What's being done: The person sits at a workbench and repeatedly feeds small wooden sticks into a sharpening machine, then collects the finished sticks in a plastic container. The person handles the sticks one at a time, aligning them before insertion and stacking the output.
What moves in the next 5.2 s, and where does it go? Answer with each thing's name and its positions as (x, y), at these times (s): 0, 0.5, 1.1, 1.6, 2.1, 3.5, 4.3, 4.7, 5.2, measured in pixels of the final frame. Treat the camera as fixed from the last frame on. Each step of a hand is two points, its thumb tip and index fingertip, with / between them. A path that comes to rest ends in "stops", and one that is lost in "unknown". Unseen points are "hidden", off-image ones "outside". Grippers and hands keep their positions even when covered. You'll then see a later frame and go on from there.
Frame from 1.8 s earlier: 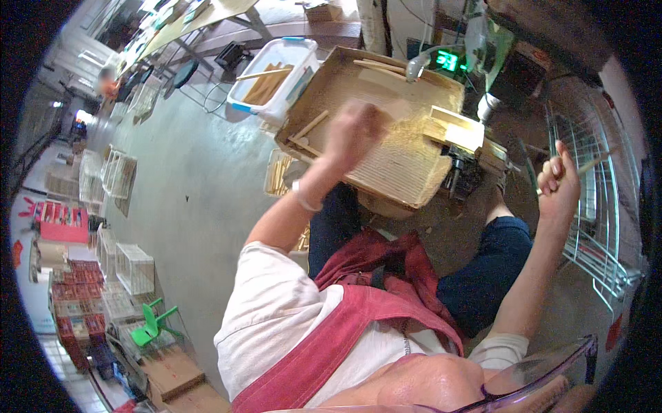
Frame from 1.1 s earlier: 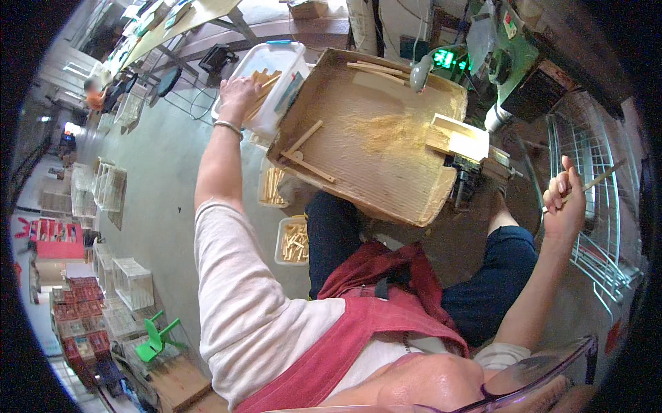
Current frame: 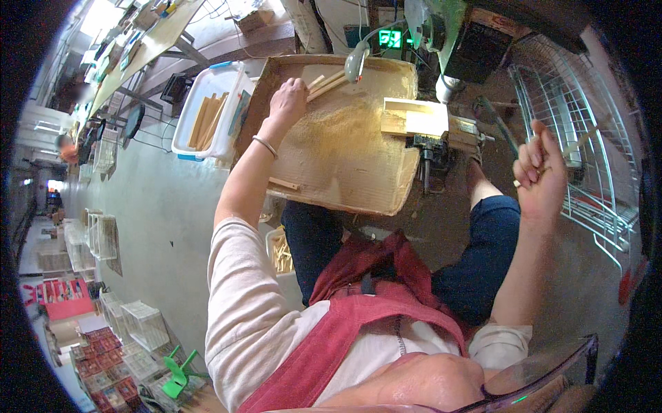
long thin wooden stick: (567, 151) (549, 132) (426, 143) (423, 144) (423, 149) (410, 153) (410, 153) (410, 156) (428, 147)
bunch of flat wooden sticks: (325, 85) (309, 82) (392, 223) (390, 221) (394, 220) (395, 215) (395, 216) (396, 216) (399, 200)
left hand: (307, 91)/(302, 88) (308, 94)/(302, 89) (383, 223)/(394, 222) (382, 219)/(392, 224) (395, 227)/(393, 224) (385, 215)/(393, 213) (382, 211)/(395, 211) (392, 216)/(397, 215) (395, 222)/(403, 216)
right hand: (546, 131)/(530, 122) (522, 124)/(504, 119) (402, 181)/(395, 188) (400, 184)/(407, 194) (396, 186)/(401, 191) (394, 193)/(401, 198) (395, 195)/(403, 201) (393, 197)/(401, 202) (405, 180)/(412, 189)

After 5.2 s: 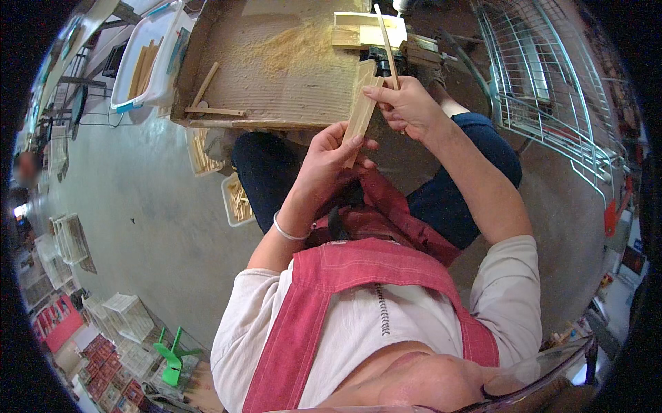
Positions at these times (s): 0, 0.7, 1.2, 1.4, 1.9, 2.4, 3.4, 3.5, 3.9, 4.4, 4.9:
long thin wooden stick: (389, 52) (396, 80) (377, 68) (393, 76) (374, 61) (393, 69) (392, 69) (388, 69) (396, 67) (397, 67) (397, 61)
bunch of flat wooden sticks: (359, 112) (330, 109) (329, 114) (335, 115) (321, 72) (355, 30) (358, 25) (344, 25) (350, 25) stops
left hand: (358, 131)/(366, 127) (330, 132)/(334, 136) (329, 133)/(334, 136) (334, 135)/(338, 137) (316, 95)/(313, 101) (341, 36)/(341, 32) (356, 18)/(345, 5) (307, 25)/(296, 20) (323, 32)/(320, 33) (337, 32)/(329, 12) (382, 30)/(378, 24)
right hand: (364, 87)/(374, 97) (392, 99)/(386, 86) (379, 82)/(379, 59) (389, 90)/(393, 68) (373, 78)/(373, 54) (397, 85)/(393, 66) (393, 83)/(390, 63) (391, 82)/(388, 62) (399, 82)/(398, 61) stops

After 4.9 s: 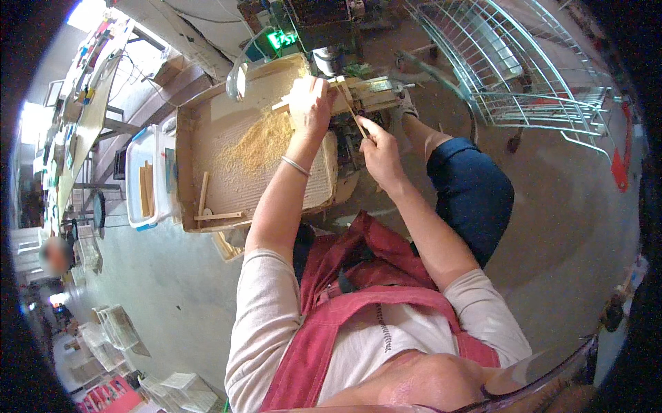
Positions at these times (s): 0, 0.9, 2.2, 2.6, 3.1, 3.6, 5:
long thin wooden stick: (356, 118) hidden (466, 21) (498, 35) (443, 59) (443, 59) (357, 121)
drill press lever with black grip: hidden hidden (434, 6) (437, 29) (403, 41) (404, 40) hidden
left hand: (332, 92)/(325, 89) (335, 96)/(328, 100) (335, 94)/(330, 97) (337, 93)/(332, 94) (331, 95)/(329, 95) (332, 95)/(331, 94) (287, 98)/(284, 104)
right hand: (367, 139)/(359, 118) outside outside (467, 28)/(451, 29) (427, 57)/(418, 67) (426, 57)/(416, 58) (363, 135)/(361, 134)

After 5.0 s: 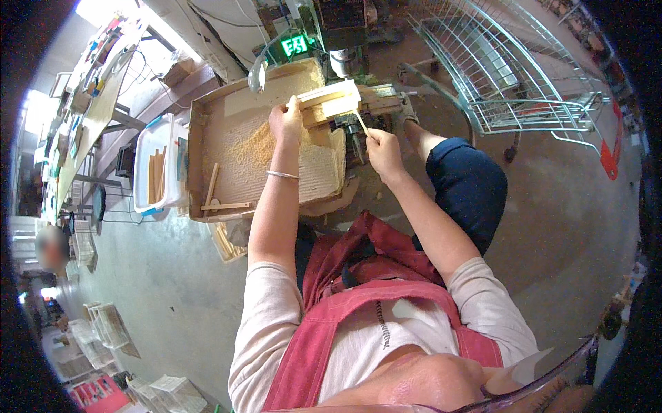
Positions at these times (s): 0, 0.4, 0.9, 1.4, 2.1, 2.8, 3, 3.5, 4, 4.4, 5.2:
long thin wooden stick: (362, 124) (363, 132) (327, 134) (315, 112) (322, 135) (359, 124) (358, 126) (351, 118) (357, 126) (351, 119) (429, 73)
bunch of flat wooden sticks: (319, 98) (247, 136) (256, 151) (319, 144) (294, 156) (318, 103) (321, 99) (325, 95) (316, 101) stops
left hand: (298, 99)/(294, 106) (247, 124)/(232, 124) (254, 154)/(230, 148) (316, 178)/(308, 161) (292, 181)/(300, 178) (303, 100)/(299, 106) (302, 97)/(293, 100) (333, 99)/(320, 90) (303, 110)/(289, 104) (324, 102)/(322, 94) (339, 97)/(337, 99)
right hand: (368, 136)/(365, 136) (365, 149)/(363, 127) (335, 149)/(324, 137) (314, 156)/(309, 153) (331, 150)/(325, 132) (364, 134)/(354, 114) (363, 137)/(353, 117) (363, 137)/(355, 118) (362, 139)/(354, 123) (362, 139)/(354, 122) (413, 100)/(405, 98)

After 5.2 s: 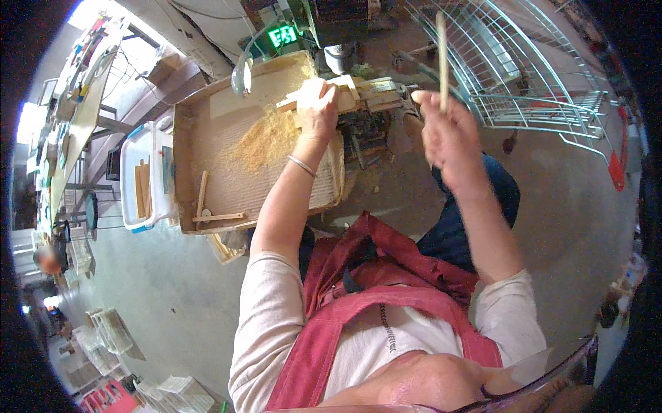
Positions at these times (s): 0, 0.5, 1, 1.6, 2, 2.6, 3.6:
long thin wooden stick: (443, 72) hidden hidden hidden (523, 41) (467, 59) (469, 53)
drill press lever with black grip: hidden hidden hidden hidden (447, 23) (417, 42) (418, 41)
right hand: (424, 103)/(414, 99) outside outside outside (485, 34)/(461, 27) (443, 62)/(427, 66) (446, 56)/(435, 63)

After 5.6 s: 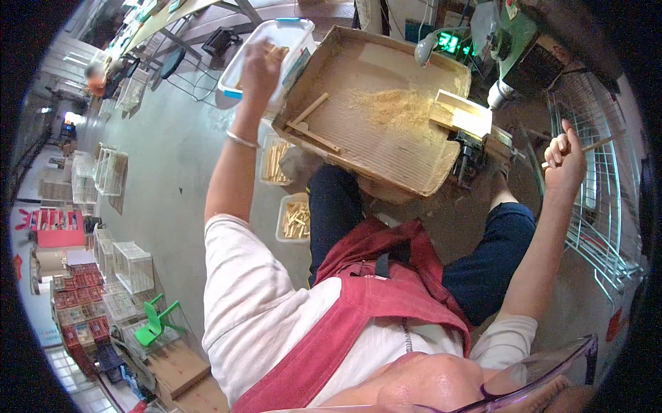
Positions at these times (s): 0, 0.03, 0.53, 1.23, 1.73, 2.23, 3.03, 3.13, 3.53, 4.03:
long thin wooden stick: (590, 148) (590, 149) (595, 154) (592, 155) (600, 163) (550, 164) (476, 154) (464, 150) (461, 156) (493, 163)
bunch of flat wooden sticks: (271, 53) (261, 63) hidden hidden hidden hidden hidden hidden hidden hidden
short flat wooden stick: (313, 137) (313, 137) (320, 129) (304, 100) (297, 110) stops
short flat wooden stick: (310, 108) (310, 108) (310, 108) (312, 91) (308, 102) stops
left hand: (275, 52)/(256, 42) (288, 63)/(276, 53) (298, 122)/(299, 113) (321, 118)/(316, 106) (401, 147)/(403, 134) (404, 184)/(407, 178) (350, 207)/(352, 203) (349, 206)/(351, 202) (313, 194)/(312, 189) (290, 195)/(288, 197)
right hand: (570, 125)/(562, 118) (572, 127)/(563, 119) (579, 134)/(570, 125) (577, 132)/(570, 128) (581, 142)/(574, 134) (539, 166)/(534, 161) (464, 166)/(474, 147) (466, 164)/(471, 144) (463, 174)/(465, 155) (489, 170)/(496, 154)

